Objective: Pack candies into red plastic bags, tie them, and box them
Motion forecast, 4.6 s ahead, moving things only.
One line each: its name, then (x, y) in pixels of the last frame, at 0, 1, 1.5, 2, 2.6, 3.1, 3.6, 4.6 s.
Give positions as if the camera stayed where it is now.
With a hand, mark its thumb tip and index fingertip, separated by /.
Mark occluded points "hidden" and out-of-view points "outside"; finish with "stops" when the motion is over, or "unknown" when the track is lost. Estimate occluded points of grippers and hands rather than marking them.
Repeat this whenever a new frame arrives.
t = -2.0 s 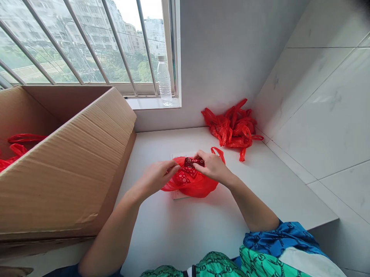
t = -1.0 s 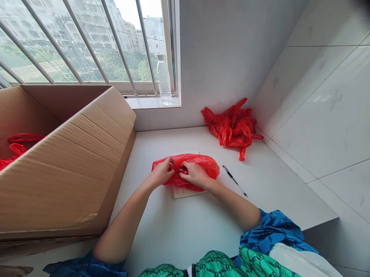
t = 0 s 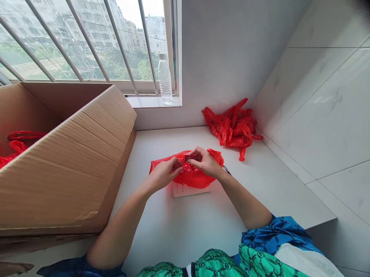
red plastic bag of candies: (191, 172) (190, 173) (189, 174) (189, 174) (187, 171) (189, 172) (194, 166) (199, 175)
left hand: (181, 169)/(181, 170) (189, 163)/(187, 158) (181, 159)/(183, 150) (183, 158)/(183, 155) (164, 152)/(163, 149) (156, 180)/(149, 184) (154, 148)/(147, 140) (189, 151)/(196, 141)
right hand: (188, 161)/(188, 160) (196, 159)/(193, 162) (190, 159)/(190, 163) (193, 154)/(190, 163) (192, 162)/(193, 164) (226, 160)/(225, 149) (244, 135)/(242, 140) (201, 143)/(195, 148)

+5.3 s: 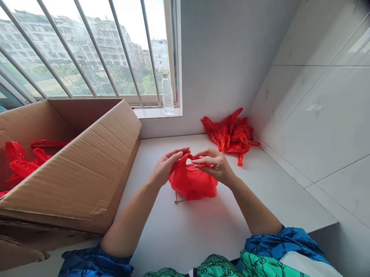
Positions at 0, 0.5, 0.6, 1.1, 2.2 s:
red plastic bag of candies: (193, 181) (187, 182) (187, 182) (187, 188) (188, 190)
left hand: (184, 154)/(188, 149) (166, 164)/(164, 159) (170, 169)/(171, 164) (186, 182)/(184, 169) (187, 186)/(186, 172)
right hand: (198, 167)/(193, 166) (222, 182)/(216, 171) (215, 185)/(211, 165) (186, 190)/(187, 163) (185, 192)/(185, 169)

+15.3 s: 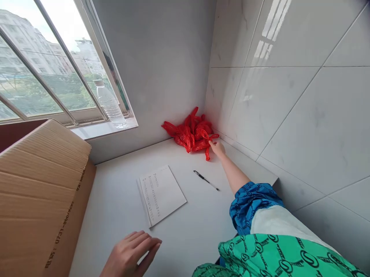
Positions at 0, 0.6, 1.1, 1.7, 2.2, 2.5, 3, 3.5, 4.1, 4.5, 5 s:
red plastic bag of candies: (202, 143) (178, 166) (169, 205) (162, 200) (161, 197) (163, 203) (161, 196) (161, 193) (155, 209) (168, 197) (164, 200)
left hand: (156, 247)/(158, 250) (147, 209)/(153, 208) (167, 202)/(168, 195) (151, 195)/(151, 197) (148, 192)/(149, 196) (152, 199)/(151, 194) (136, 192)/(141, 187) (130, 189)/(137, 184) (119, 226)/(123, 238) (156, 205)/(149, 211) (148, 211)/(154, 199)
right hand: (210, 141)/(211, 145) (185, 156)/(179, 156) (172, 199)/(176, 195) (175, 187)/(174, 190) (177, 183)/(175, 184) (181, 187)/(177, 189) (179, 174)/(182, 178) (182, 168)/(184, 171) (171, 206)/(169, 210) (183, 212)/(169, 192) (175, 194)/(171, 191)

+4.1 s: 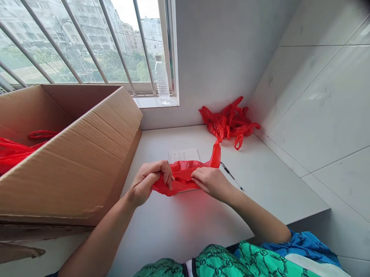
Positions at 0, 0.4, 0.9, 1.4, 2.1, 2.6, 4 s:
red plastic bag of candies: (185, 176) (192, 172) (188, 173) (190, 171) (191, 169) (188, 168) (190, 172)
red patterned candy packet: hidden hidden hidden (186, 159) (180, 159) stops
small dark wrapped candy: hidden hidden hidden (203, 164) (197, 160) (199, 158) hidden
left hand: (160, 176)/(162, 186) (182, 174)/(175, 176) (174, 176)/(180, 169) (183, 161)/(185, 161) (177, 159)/(180, 155) (176, 169)/(181, 156) (184, 164)/(187, 159)
right hand: (196, 180)/(194, 182) (203, 189)/(195, 168) (199, 172)/(196, 168) (204, 167)/(202, 163) (201, 156)/(196, 158) (200, 161)/(195, 155) (196, 167)/(198, 166)

